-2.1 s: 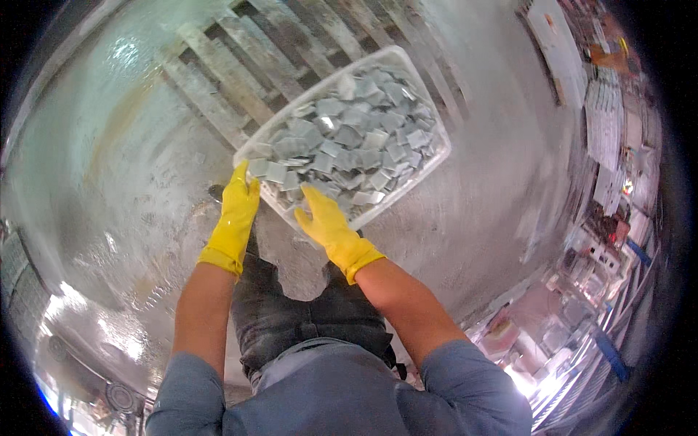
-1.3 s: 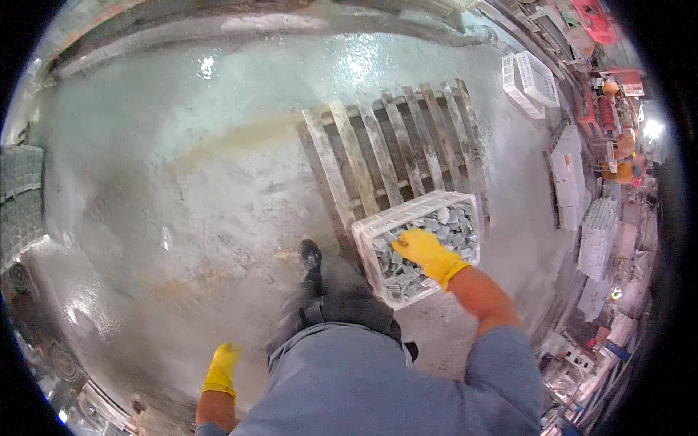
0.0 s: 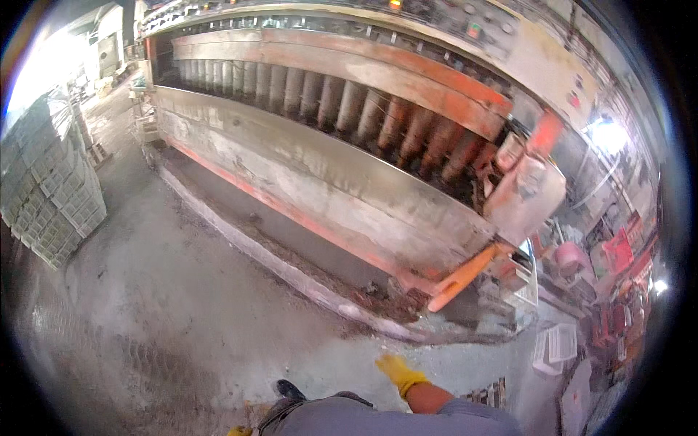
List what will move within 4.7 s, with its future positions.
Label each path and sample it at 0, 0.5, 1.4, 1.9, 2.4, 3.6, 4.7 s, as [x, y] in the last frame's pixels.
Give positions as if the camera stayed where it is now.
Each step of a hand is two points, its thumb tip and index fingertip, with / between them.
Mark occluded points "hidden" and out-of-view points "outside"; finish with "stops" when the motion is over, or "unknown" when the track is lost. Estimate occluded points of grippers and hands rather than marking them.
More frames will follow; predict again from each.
left hand: [250, 425]/[243, 425] [195, 287]/[195, 291] [144, 272]/[144, 280] [118, 184]/[118, 187] [125, 206]/[123, 212] [163, 95]/[162, 96] [164, 95]/[162, 96]
right hand: [376, 363]/[383, 355] [354, 324]/[367, 323] [240, 117]/[252, 105] [197, 111]/[205, 106] [183, 107]/[191, 109] [211, 100]/[215, 105] [209, 103]/[214, 107]

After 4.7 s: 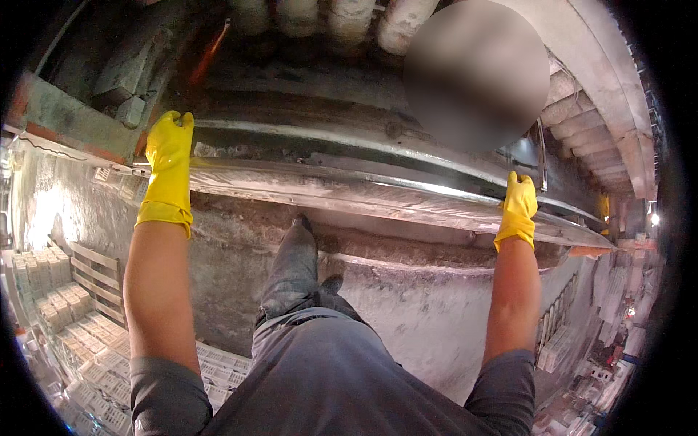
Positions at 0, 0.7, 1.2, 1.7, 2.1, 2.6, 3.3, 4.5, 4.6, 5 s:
long metal guide rail: [387, 145] [385, 132] [380, 127] [379, 125] [391, 145] [393, 148] [388, 147] [384, 140] stops
left hand: [189, 113]/[176, 114] [185, 108]/[175, 112] [183, 109]/[170, 112] [178, 105]/[166, 107] [171, 124]/[159, 126] [170, 126]/[161, 127] [173, 125]/[163, 127] [178, 121]/[166, 122] stops
right hand: [514, 171]/[520, 178] [509, 163]/[528, 165] [507, 159]/[517, 163] [507, 159]/[513, 168] [505, 173]/[511, 182] [505, 176]/[513, 183] [507, 177]/[520, 180] [511, 173]/[517, 177] stops

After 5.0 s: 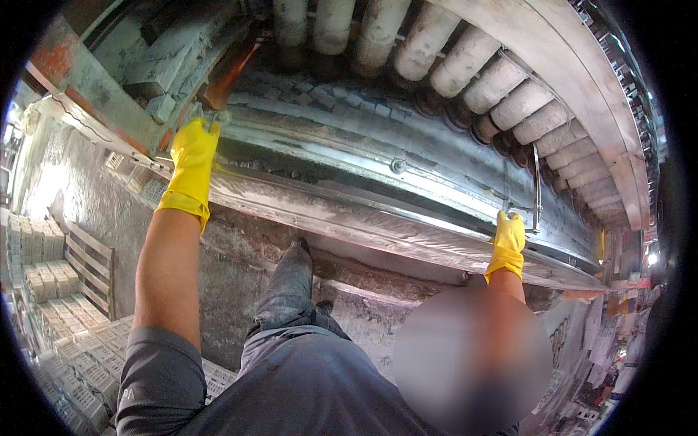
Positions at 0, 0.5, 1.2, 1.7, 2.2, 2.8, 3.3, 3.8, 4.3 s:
long metal guide rail: [396, 174] [395, 173] [395, 175] [397, 170] [389, 167] [406, 177] [404, 178] [407, 177] [415, 180]
left hand: [214, 123]/[201, 121] [216, 122]/[202, 120] [214, 122]/[199, 120] [205, 121]/[195, 121] [204, 117]/[193, 118] [204, 123]/[192, 124] [202, 123]/[192, 124] [199, 129]/[188, 128] [377, 146]/[377, 129]
right hand: [503, 211]/[509, 216] [503, 210]/[511, 214] [504, 211]/[512, 216] [503, 211]/[508, 218] [504, 208]/[509, 216] [501, 211]/[506, 220] [499, 209]/[507, 216] [520, 218]/[525, 215] [540, 235]/[536, 235]

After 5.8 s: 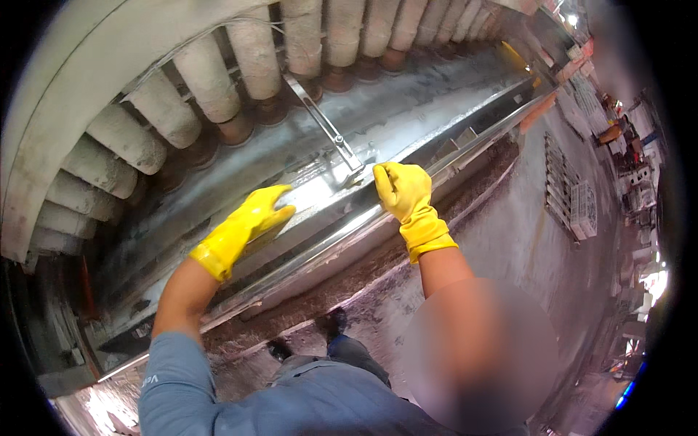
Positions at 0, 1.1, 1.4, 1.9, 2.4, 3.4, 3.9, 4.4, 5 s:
long metal guide rail: [202, 267] [235, 230] [229, 231] [231, 235] [226, 234] [230, 232] [225, 234] [208, 259] [200, 270]
left hand: [293, 211]/[290, 188] [100, 339]/[97, 339] [99, 339]/[96, 339] [98, 339]/[94, 340] [100, 338]/[95, 339] [101, 343]/[100, 346] [102, 344]/[99, 347] [171, 245]/[164, 226] [283, 157]/[283, 146]
right hand: [376, 169]/[378, 171] [288, 197]/[311, 189] [298, 200]/[323, 197] [306, 200]/[326, 200] [290, 211]/[317, 210] [302, 209]/[322, 205] [288, 209]/[313, 207] [339, 186]/[364, 184] [344, 187]/[367, 178]

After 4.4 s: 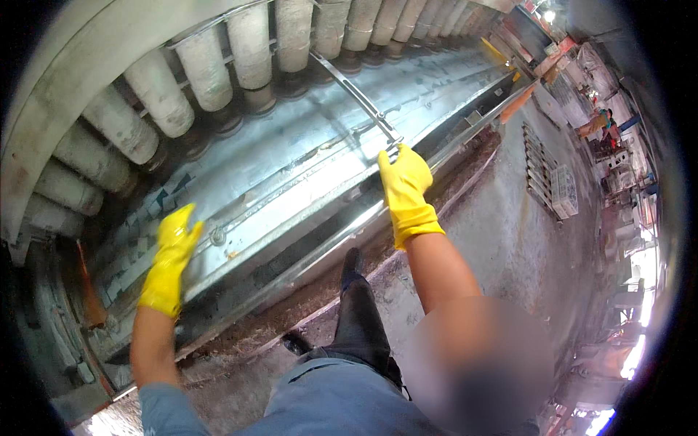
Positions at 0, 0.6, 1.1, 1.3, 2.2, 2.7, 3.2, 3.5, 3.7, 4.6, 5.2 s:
long metal guide rail: [225, 247] [217, 260] [213, 249] [201, 246] [193, 247] [192, 258] [208, 244] [208, 244] [227, 234] [220, 252] [220, 250]
left hand: [198, 226]/[189, 207] [306, 139]/[305, 128] [315, 136]/[305, 136] [313, 145]/[309, 133] [290, 218]/[291, 189] [253, 329]/[251, 289] [252, 305]/[242, 268] [245, 309]/[228, 273] [243, 306]/[222, 269] [321, 180]/[312, 164] [315, 148]/[310, 141]
right hand: [382, 153]/[398, 152] [388, 153]/[404, 146] [390, 150]/[406, 143] [390, 149]/[405, 142] [394, 143]/[408, 144] [400, 131]/[418, 129] [415, 115]/[430, 114] [441, 99]/[453, 98] [443, 100]/[453, 99] [443, 119]/[453, 117] [443, 130]/[452, 127]

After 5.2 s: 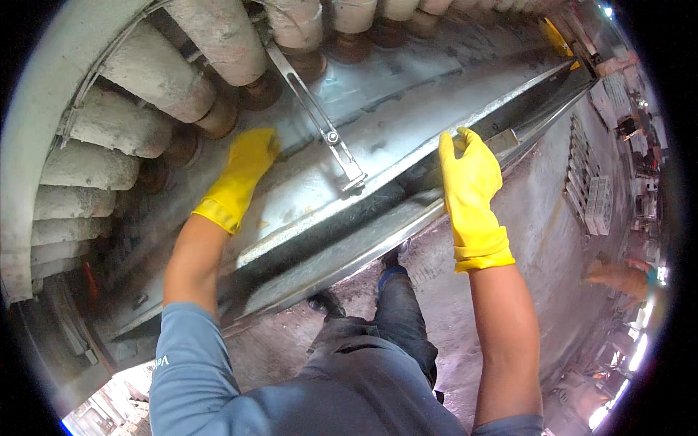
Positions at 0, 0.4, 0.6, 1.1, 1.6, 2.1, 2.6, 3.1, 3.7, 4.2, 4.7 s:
long metal guide rail: [174, 256] [185, 268] [183, 270] [186, 274] [179, 273] [183, 271] [178, 267] [182, 271] [199, 251] stops
left hand: [275, 143]/[274, 133] [273, 134]/[278, 122] [274, 136]/[275, 129] [279, 135]/[276, 132] [264, 129]/[267, 120] [279, 137]/[279, 119] [321, 163]/[294, 133] [300, 198]/[295, 169] [168, 359]/[145, 346] [172, 350]/[161, 338] [137, 356]/[125, 342]
right hand: [446, 137]/[465, 130] [444, 152]/[463, 144] [444, 154]/[462, 147] [443, 154]/[461, 148] [443, 155]/[462, 148] [444, 153]/[462, 145] [444, 150]/[463, 143] [448, 144]/[467, 138] [437, 124]/[456, 118] [371, 167]/[395, 158] [271, 234]/[303, 220]

